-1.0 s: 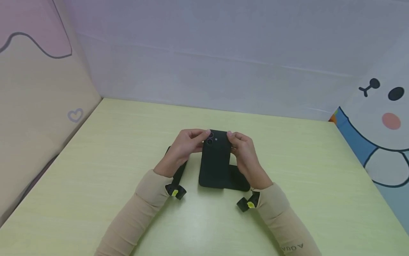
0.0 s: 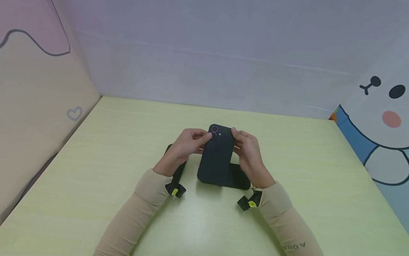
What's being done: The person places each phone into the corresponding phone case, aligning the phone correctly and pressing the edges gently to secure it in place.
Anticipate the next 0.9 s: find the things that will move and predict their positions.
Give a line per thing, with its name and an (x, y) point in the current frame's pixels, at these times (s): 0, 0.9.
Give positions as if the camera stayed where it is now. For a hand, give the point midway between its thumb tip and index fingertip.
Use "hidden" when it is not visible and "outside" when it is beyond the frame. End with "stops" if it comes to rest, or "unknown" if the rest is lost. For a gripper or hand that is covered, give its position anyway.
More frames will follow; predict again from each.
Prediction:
phone in black case with purple camera rings: (216, 154) (203, 132)
left hand: (211, 136) (189, 118)
right hand: (231, 132) (214, 142)

